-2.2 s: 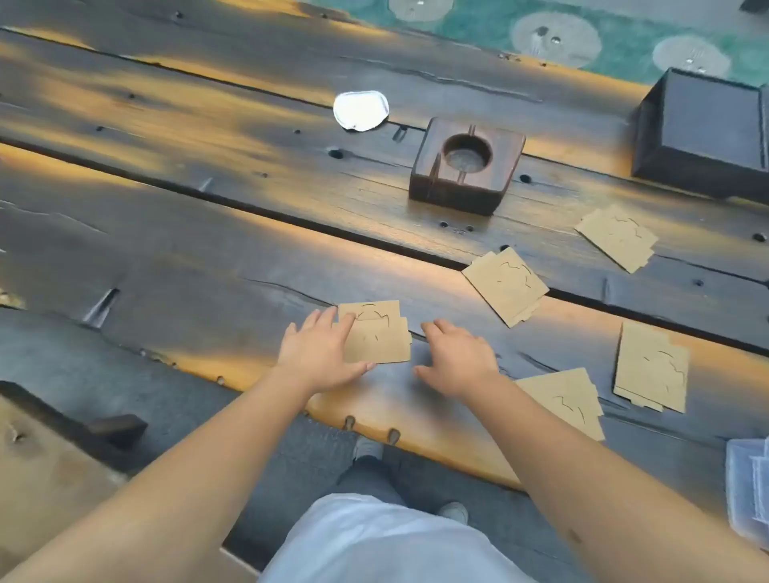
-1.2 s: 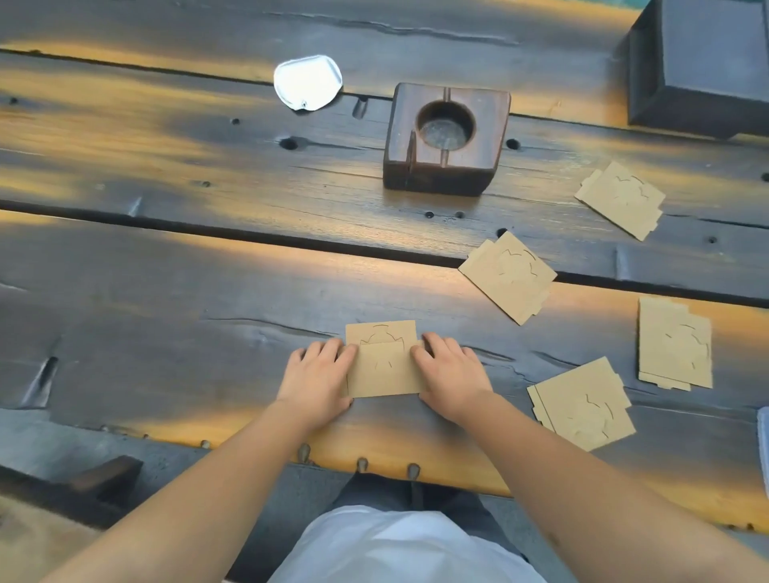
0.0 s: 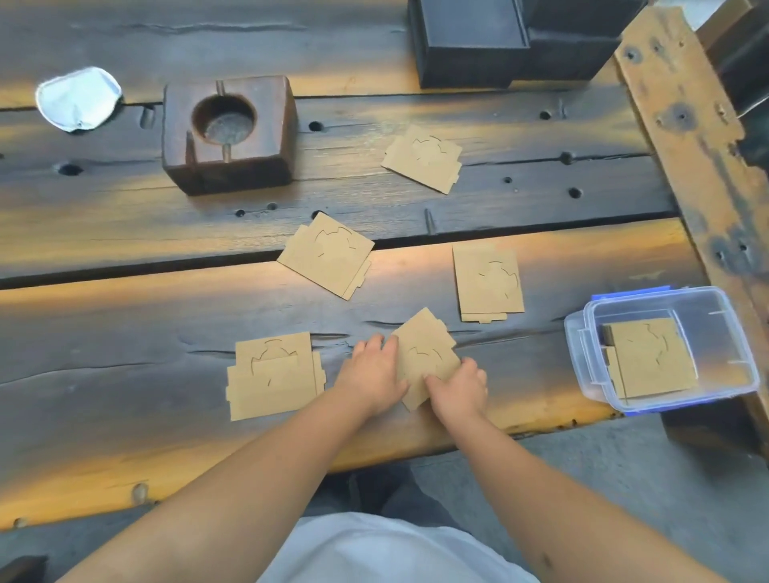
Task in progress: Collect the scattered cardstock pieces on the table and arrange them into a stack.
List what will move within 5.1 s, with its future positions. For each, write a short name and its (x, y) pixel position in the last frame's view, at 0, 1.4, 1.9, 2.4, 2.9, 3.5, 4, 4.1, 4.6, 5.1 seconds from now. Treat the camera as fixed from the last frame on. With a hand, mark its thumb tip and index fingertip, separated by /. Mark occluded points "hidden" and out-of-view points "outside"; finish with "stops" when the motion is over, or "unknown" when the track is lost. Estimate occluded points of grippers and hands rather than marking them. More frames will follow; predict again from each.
brown cardstock piece: (421, 356) (305, 380) (278, 374) (281, 374) (319, 284) (332, 248) (333, 259) (335, 259) (335, 262) (329, 272)
left hand: (409, 380)/(393, 345) (272, 419)/(267, 360) (247, 422)/(239, 362) (246, 419)/(240, 371) (271, 309)/(278, 269) (291, 261)/(307, 226) (293, 283)/(299, 244) (295, 283)/(302, 244) (300, 291)/(299, 250) (298, 303)/(291, 266)
right hand: (427, 374)/(461, 363) (334, 414)/(326, 354) (311, 413)/(303, 359) (312, 411)/(309, 357) (333, 331)/(350, 288) (332, 299)/(360, 257) (349, 297)/(358, 250) (351, 299)/(362, 251) (356, 298)/(360, 243) (354, 302)/(351, 244)

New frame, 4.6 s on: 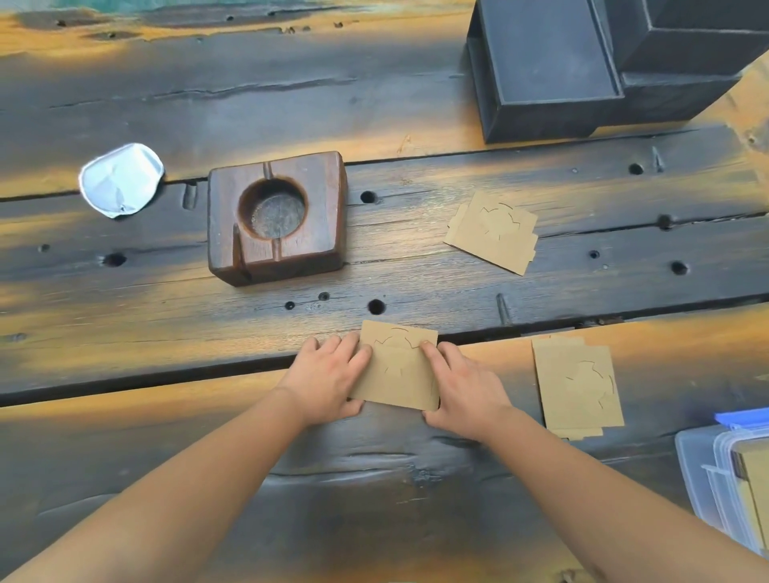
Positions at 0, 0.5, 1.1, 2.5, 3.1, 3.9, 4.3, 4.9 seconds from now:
brown cardstock piece: (396, 365) (390, 378) (515, 407) (499, 390) (416, 427) (414, 418) (415, 410) (413, 419)
left hand: (360, 406)/(356, 352) (359, 422)/(348, 373) (469, 417)/(480, 370) (456, 412)/(471, 361) (394, 466)/(365, 428) (377, 430)/(369, 421) (365, 423)/(368, 402) (368, 431)/(354, 424)
right hand: (423, 413)/(425, 344) (421, 417)/(415, 346) (517, 461)/(552, 399) (516, 447)/(535, 385) (449, 451)/(467, 394) (448, 416)/(458, 403) (453, 412)/(456, 395) (455, 422)/(465, 419)

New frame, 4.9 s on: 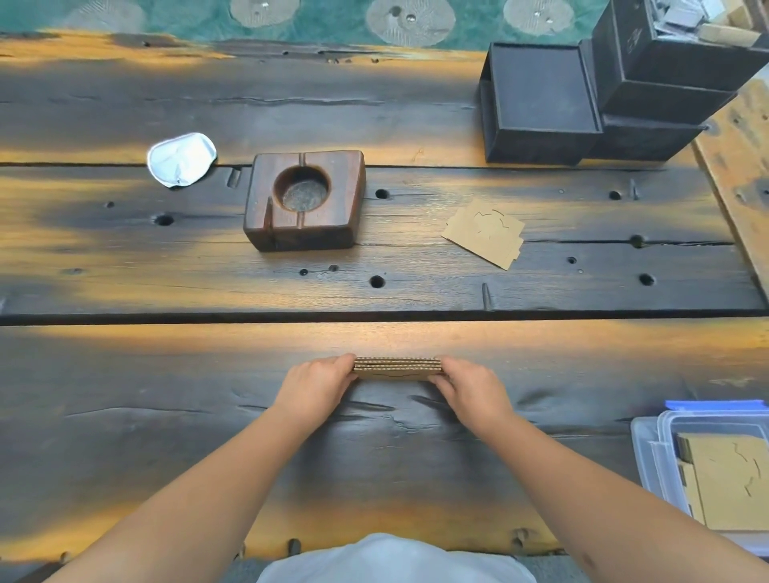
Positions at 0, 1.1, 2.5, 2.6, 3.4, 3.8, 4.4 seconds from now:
brown cardstock piece: (484, 233) (484, 233) (473, 233) (472, 235) (395, 377) (389, 377) (397, 379)
left hand: (356, 372)/(345, 367) (372, 374)/(356, 377) (370, 373)/(361, 361) (370, 374)/(361, 361) (345, 372)/(352, 365) (356, 376)/(357, 371) (358, 378)/(359, 375)
right hand: (432, 375)/(441, 375) (434, 375)/(446, 380) (470, 265)/(497, 219) (471, 268)/(494, 226) (418, 418)/(408, 345) (405, 421)/(400, 342) (423, 391)/(434, 379)

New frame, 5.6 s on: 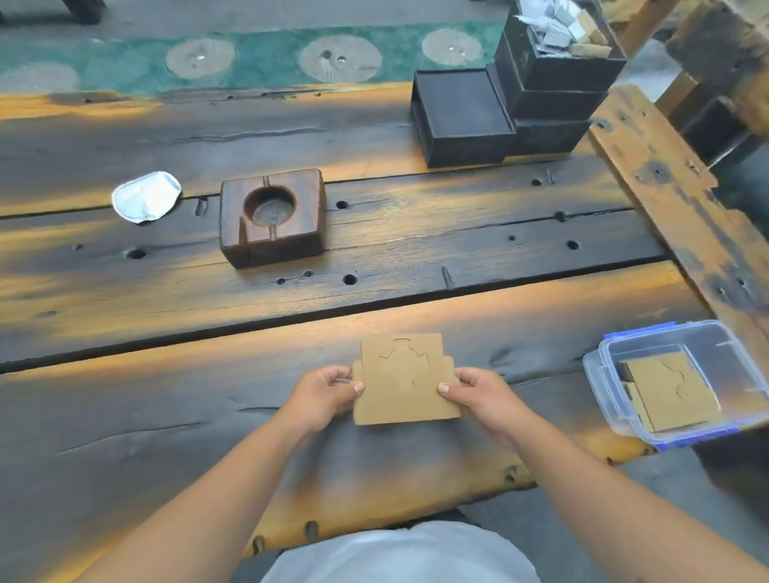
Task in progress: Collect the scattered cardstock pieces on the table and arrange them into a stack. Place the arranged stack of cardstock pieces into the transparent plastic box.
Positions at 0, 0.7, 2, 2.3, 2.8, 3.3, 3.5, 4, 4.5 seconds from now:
brown cardstock piece: (404, 379) (526, 437) (708, 375) (696, 383) (687, 390) (685, 392) (687, 392) (690, 394) outside
left hand: (359, 389)/(365, 379) (481, 419)/(484, 416) (669, 374)/(664, 377) (654, 388)/(649, 393) (641, 396)/(643, 398) (657, 399)/(642, 400) (660, 397)/(645, 398) (669, 396)/(645, 394) outside/(722, 321)
right hand: (439, 386)/(430, 380) (559, 456)/(550, 446) (735, 380)/(732, 377) (717, 384)/(741, 388) (721, 387)/(715, 388) (697, 384)/(705, 383) (698, 382)/(713, 383) (696, 380)/(700, 381) outside/(762, 325)

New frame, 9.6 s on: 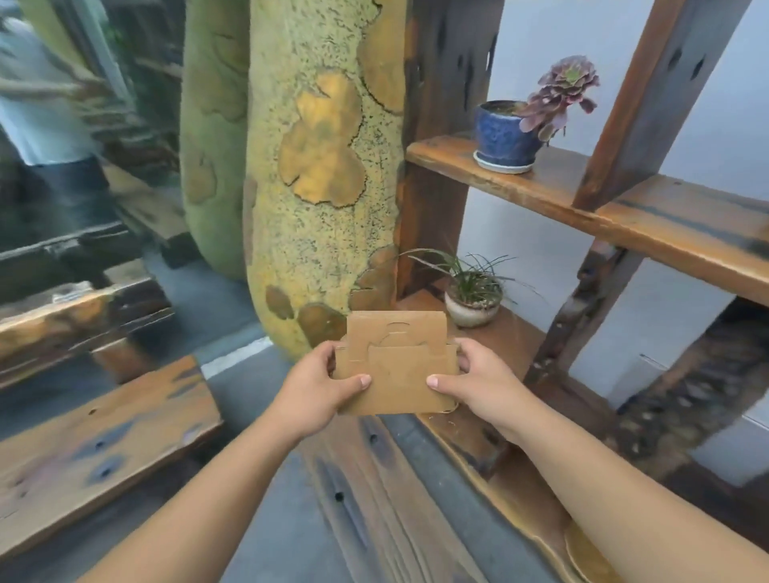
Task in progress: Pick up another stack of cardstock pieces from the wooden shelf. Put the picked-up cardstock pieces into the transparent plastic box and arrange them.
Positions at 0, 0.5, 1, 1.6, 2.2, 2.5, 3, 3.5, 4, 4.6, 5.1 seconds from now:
stack of brown cardstock pieces: (396, 363) (146, 412) outside outside outside outside outside outside outside outside outside
left hand: (365, 381)/(358, 355) (104, 440)/(88, 424) outside outside outside outside outside outside outside outside outside
right hand: (428, 382)/(432, 351) (179, 419)/(182, 387) outside outside outside outside outside outside outside outside outside

